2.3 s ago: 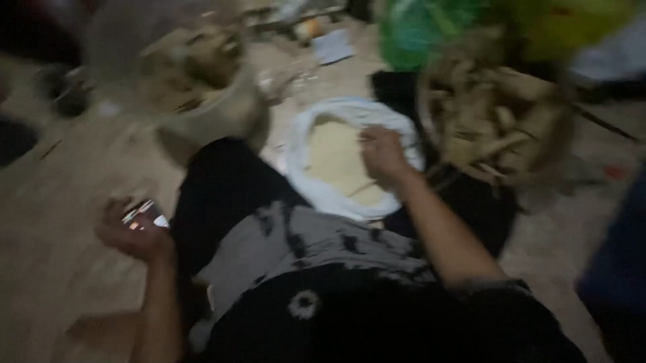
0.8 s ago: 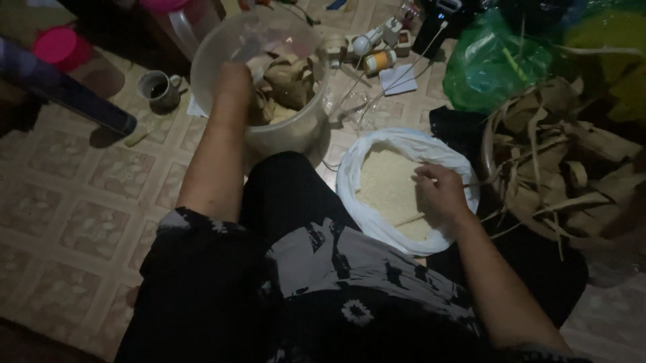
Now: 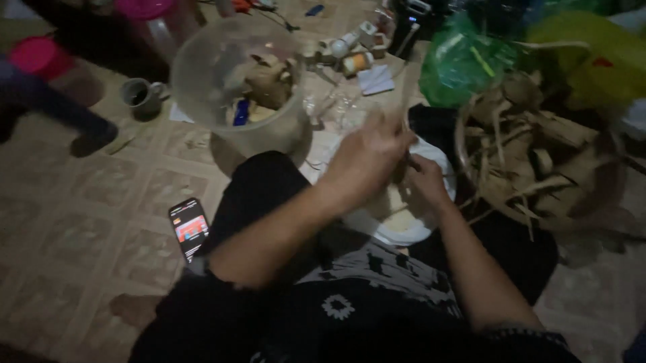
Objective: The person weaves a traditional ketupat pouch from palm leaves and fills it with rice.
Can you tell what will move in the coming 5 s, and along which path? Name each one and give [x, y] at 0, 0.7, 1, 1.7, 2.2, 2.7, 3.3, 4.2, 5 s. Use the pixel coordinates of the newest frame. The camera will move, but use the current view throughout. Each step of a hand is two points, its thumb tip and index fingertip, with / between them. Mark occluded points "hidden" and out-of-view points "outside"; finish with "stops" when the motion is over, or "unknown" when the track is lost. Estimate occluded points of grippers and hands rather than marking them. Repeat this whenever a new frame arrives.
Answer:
woven palm-leaf ketupat pouch: [389, 166] [391, 177] [388, 185] [393, 180] [377, 176] [378, 183] [377, 169] stops
left hand: [397, 148]/[407, 140] [403, 193]/[386, 151] [397, 193]/[393, 161] [394, 178]/[383, 142] [380, 164]/[372, 146] [377, 166]/[375, 149] [390, 189]/[383, 136] [388, 184]/[380, 144] [388, 191]/[376, 148]
right hand: [407, 171]/[404, 159] [400, 150]/[397, 149] [395, 164]/[390, 152] [410, 164]/[413, 161] [391, 177]/[399, 161] [385, 169]/[392, 156] [391, 167]/[393, 166] [384, 171]/[383, 155] [410, 153]/[402, 150]

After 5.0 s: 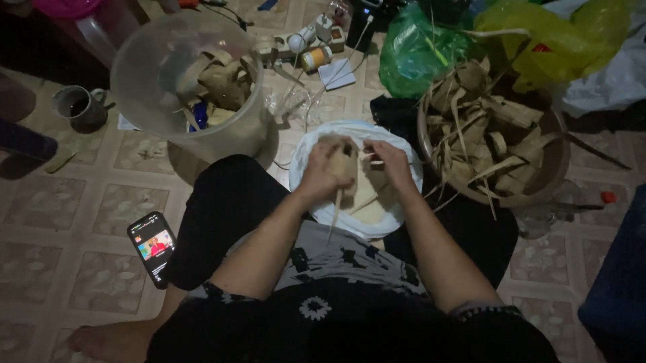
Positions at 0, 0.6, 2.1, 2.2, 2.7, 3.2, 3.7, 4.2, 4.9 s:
woven palm-leaf ketupat pouch: [343, 166] [326, 144] [342, 166] [341, 166] [344, 166] stops
left hand: [357, 182]/[342, 141] [347, 157]/[321, 112] [357, 177]/[347, 136] [358, 169]/[349, 138] [358, 184]/[354, 141] [359, 187]/[354, 142] [358, 186]/[354, 142] [364, 185]/[358, 146] [363, 183]/[355, 143]
right hand: [375, 144]/[368, 142] [320, 189]/[325, 185] [353, 156]/[345, 141] [353, 158]/[346, 144] [359, 173]/[357, 164] [386, 119]/[375, 119] [343, 167]/[349, 155] [363, 153]/[364, 156] [390, 117]/[380, 118]

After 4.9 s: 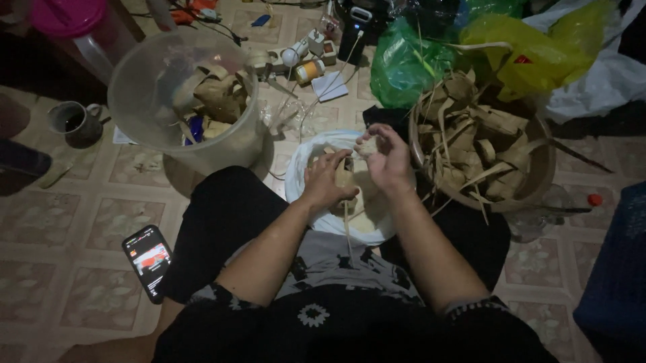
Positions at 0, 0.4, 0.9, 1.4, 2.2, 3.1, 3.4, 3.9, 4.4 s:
small clear plastic scoop cup: [366, 148] [361, 153] [362, 152] [364, 150] hidden [360, 148] [360, 153] [360, 156] [358, 160]
right hand: [384, 127]/[374, 128] [372, 132]/[365, 133] [355, 184]/[353, 177] [374, 125]/[367, 123] [353, 189]/[347, 180] [367, 135]/[361, 129] [364, 138]/[358, 133] [363, 149]/[359, 143] [359, 155]/[357, 147]

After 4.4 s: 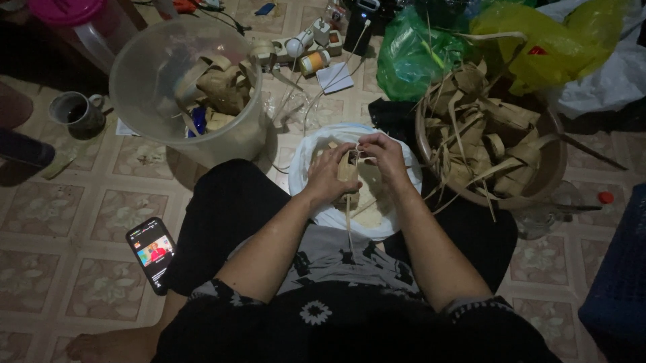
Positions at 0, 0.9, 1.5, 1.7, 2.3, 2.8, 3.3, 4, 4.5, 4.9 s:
right hand: [364, 148]/[362, 139] [363, 152]/[360, 146] [359, 154]/[358, 147] [359, 156]/[359, 148] [358, 157]/[358, 148] [358, 155]/[359, 147] [358, 155]/[359, 148] [358, 155]/[357, 149] [358, 155]/[357, 149] [354, 157]/[352, 154]

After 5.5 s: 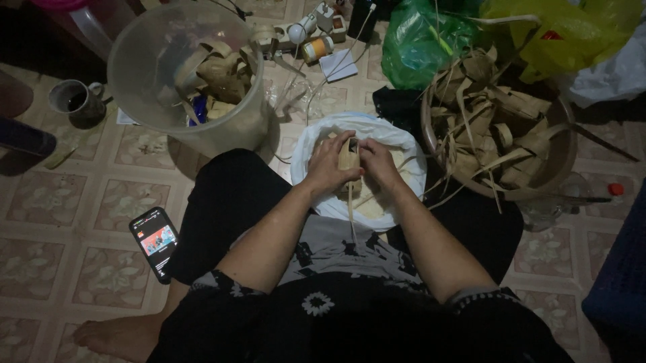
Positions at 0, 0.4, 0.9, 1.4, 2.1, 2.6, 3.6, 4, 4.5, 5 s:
right hand: [356, 153]/[350, 149] [353, 154]/[350, 147] [348, 152]/[351, 136] [356, 144]/[358, 138] [360, 149]/[358, 138] [358, 150]/[358, 139] [356, 147]/[352, 134] stops

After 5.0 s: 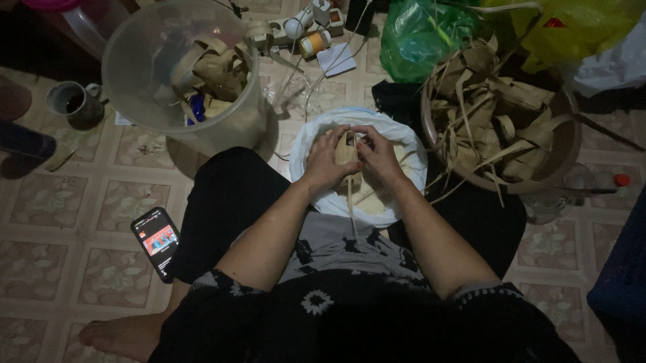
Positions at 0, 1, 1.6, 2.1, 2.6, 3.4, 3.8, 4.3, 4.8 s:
right hand: [358, 144]/[353, 129] [357, 149]/[352, 139] [354, 146]/[348, 140] [353, 147]/[349, 150] [367, 132]/[361, 121] [369, 132]/[365, 128] [369, 125]/[362, 122] [362, 134]/[355, 129] [360, 127]/[354, 126]

